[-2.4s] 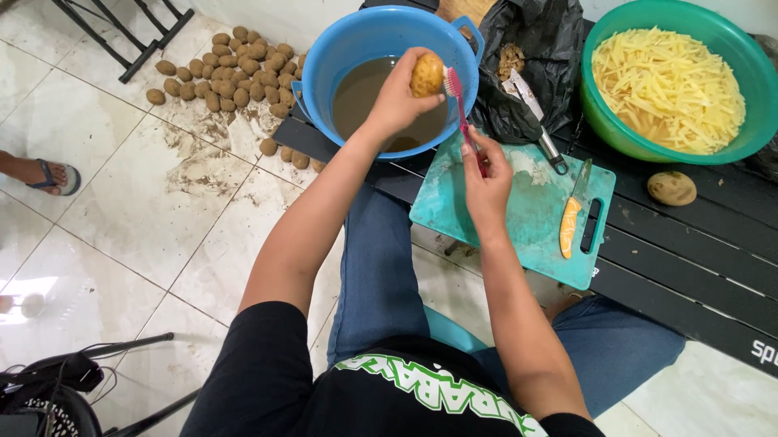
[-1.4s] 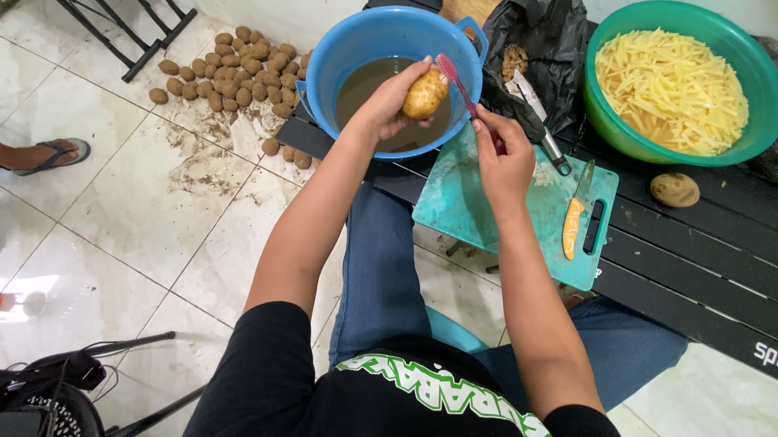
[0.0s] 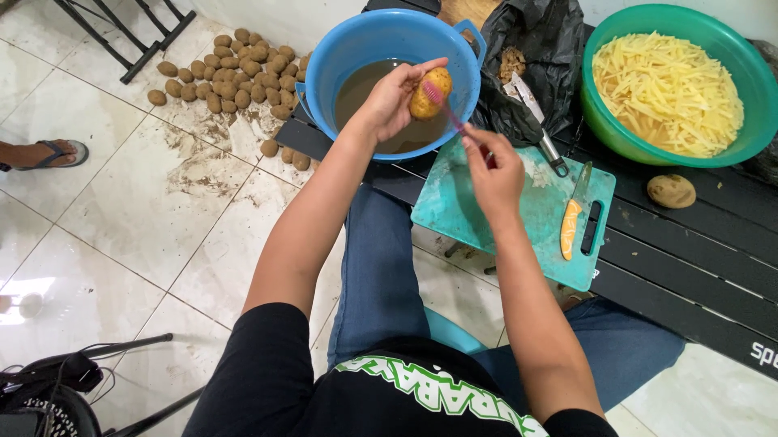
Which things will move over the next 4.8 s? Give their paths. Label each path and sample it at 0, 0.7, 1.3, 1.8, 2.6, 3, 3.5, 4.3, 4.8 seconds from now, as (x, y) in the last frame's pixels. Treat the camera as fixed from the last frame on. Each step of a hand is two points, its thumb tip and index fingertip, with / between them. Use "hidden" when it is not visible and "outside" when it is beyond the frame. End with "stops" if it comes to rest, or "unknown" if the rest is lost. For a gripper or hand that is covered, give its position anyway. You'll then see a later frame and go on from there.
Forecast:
pink toothbrush: (456, 121) (451, 130) (465, 117) (465, 118) (469, 111) (446, 135) (449, 132) (460, 118) (467, 116)
left hand: (418, 68)/(447, 62) (438, 76)/(448, 70) (426, 69)/(445, 68) (432, 76)/(445, 68) (417, 54)/(445, 71) (409, 48)/(440, 70) (411, 49)/(445, 77) (420, 53)/(447, 76) (433, 110)/(441, 77)
right hand: (466, 141)/(465, 128) (464, 149)/(463, 136) (473, 139)/(473, 125) (476, 139)/(475, 125) (475, 134)/(475, 121) (457, 152)/(454, 142) (458, 146)/(455, 136) (469, 132)/(465, 124) (476, 130)/(472, 121)

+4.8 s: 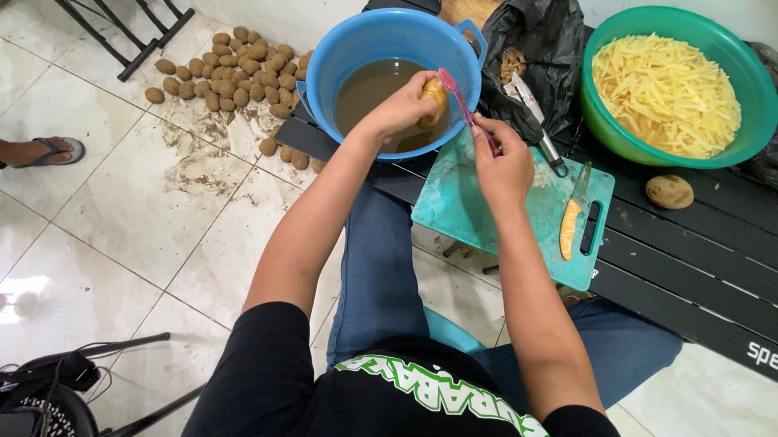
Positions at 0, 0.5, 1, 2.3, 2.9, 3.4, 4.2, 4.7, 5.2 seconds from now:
scrubbed yellow-brown potato: (432, 101) (436, 95) (436, 89) (428, 83) (403, 69) (376, 80) (372, 70) stops
pink toothbrush: (468, 115) (472, 116) (468, 122) (451, 124) (472, 106) (424, 100) (468, 106) (479, 121) (488, 120)
left hand: (434, 109)/(442, 77) (444, 113)/(450, 74) (437, 116)/(445, 70) (421, 61)/(437, 74) (396, 47)/(391, 38) (395, 88)/(383, 64) (382, 78)/(379, 52) (383, 80)/(380, 55) (383, 83)/(383, 58)
right hand: (477, 130)/(473, 121) (482, 132)/(480, 121) (479, 138)/(477, 128) (459, 143)/(460, 129) (478, 126)/(478, 108) (430, 106)/(416, 102) (485, 125)/(474, 109) (492, 148)/(486, 128) (494, 145)/(496, 132)

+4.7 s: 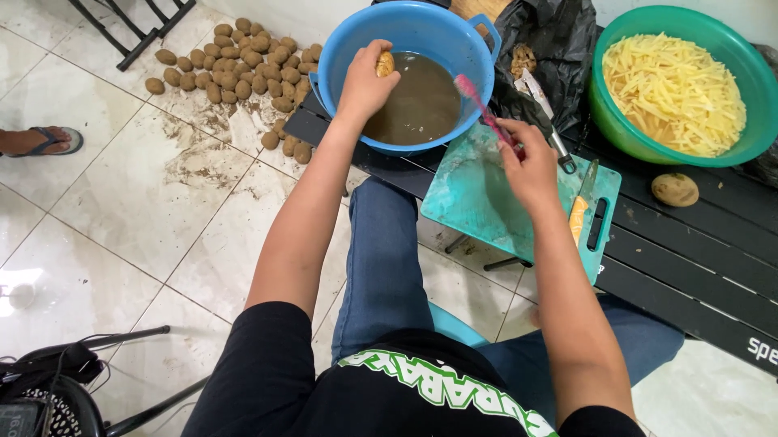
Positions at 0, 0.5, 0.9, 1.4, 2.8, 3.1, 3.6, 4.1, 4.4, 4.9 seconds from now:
scrubbed yellow-brown potato: (384, 64) (386, 67) (390, 61) (453, 30) (531, 194) (526, 192) (525, 185) (521, 189) stops
metal peeler with black handle: (547, 118) (547, 118) (547, 118) (547, 118) (640, 172) (614, 208) (597, 226) (553, 211) stops
left hand: (395, 73)/(393, 47) (395, 76)/(395, 50) (395, 71)/(400, 50) (452, 46)/(474, 20) (525, 193)/(538, 170) (527, 189)/(535, 168) (526, 180)/(533, 160) (515, 169)/(526, 169) (511, 165)/(519, 168) (506, 164)/(519, 165)
right hand: (503, 143)/(498, 123) (504, 141)/(506, 127) (562, 176)/(578, 159) (619, 206)/(627, 198) (621, 198)/(615, 192) (603, 229)/(579, 221) (580, 245)/(567, 239) (546, 231)/(552, 225) (541, 228)/(550, 222) (542, 225)/(550, 222)

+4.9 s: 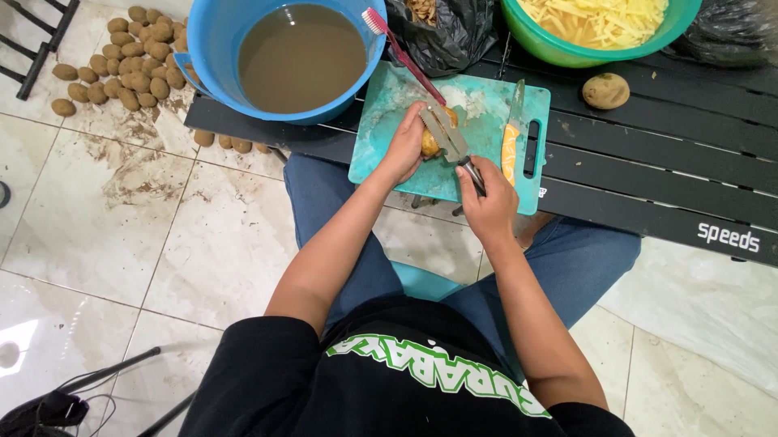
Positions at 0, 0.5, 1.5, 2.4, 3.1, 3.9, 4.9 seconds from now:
scrubbed yellow-brown potato: (436, 132) (438, 139) (439, 136) (439, 125) (437, 125) (447, 142) (444, 116)
metal peeler with black handle: (455, 148) (462, 140) (469, 139) (498, 130) (489, 144) (487, 127) (475, 122)
left hand: (420, 110)/(434, 107) (424, 112)/(434, 112) (431, 108)/(445, 110) (442, 118)/(439, 100) (449, 128)/(432, 101) (453, 154)/(467, 123) (438, 97)/(447, 96)
right hand: (458, 168)/(469, 162) (466, 163)/(474, 158) (477, 165)/(478, 164) (502, 145)/(496, 151) (510, 141)/(475, 154) (501, 131)/(469, 141) (486, 147)/(487, 146)

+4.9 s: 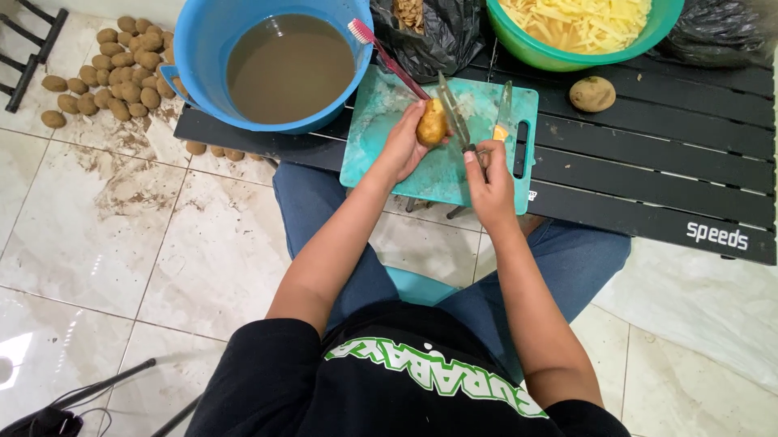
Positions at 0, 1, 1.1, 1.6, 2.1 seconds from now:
metal peeler with black handle: (461, 129) (440, 144) (445, 136) (450, 133) (453, 132)
right hand: (473, 153)/(475, 152) (446, 164)/(458, 160) (448, 161)/(459, 158) (454, 157)/(460, 157) (458, 158)/(463, 163)

